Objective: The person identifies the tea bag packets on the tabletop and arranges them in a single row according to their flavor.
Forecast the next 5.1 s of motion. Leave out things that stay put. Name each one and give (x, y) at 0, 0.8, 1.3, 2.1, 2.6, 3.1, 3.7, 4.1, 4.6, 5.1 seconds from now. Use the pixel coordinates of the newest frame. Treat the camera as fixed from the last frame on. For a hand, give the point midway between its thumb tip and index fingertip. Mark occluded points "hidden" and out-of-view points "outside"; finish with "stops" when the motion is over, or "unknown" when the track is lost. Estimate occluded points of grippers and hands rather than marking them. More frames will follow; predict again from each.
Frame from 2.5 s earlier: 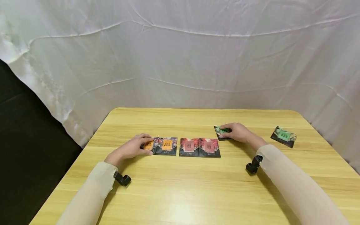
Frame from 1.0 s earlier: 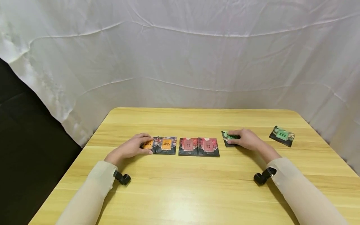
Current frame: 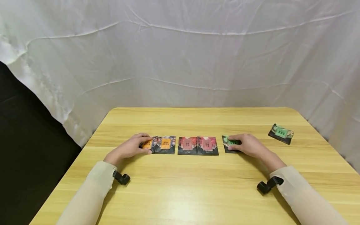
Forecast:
right hand: (228, 143) (227, 145) (226, 146) (225, 145) (225, 145) (233, 136) (250, 128) (261, 126) (271, 126) (273, 127)

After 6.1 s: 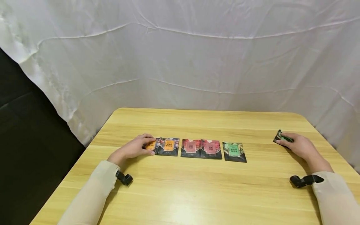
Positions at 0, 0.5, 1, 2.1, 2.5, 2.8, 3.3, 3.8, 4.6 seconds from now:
green tea bag packet: (285, 139) (284, 140) (281, 141) (270, 145) (264, 145) (261, 146) (258, 149) (256, 151) (255, 152)
right hand: (280, 136) (279, 137) (276, 138) (264, 143) (258, 144) (254, 146) (251, 148) (250, 151) (248, 152)

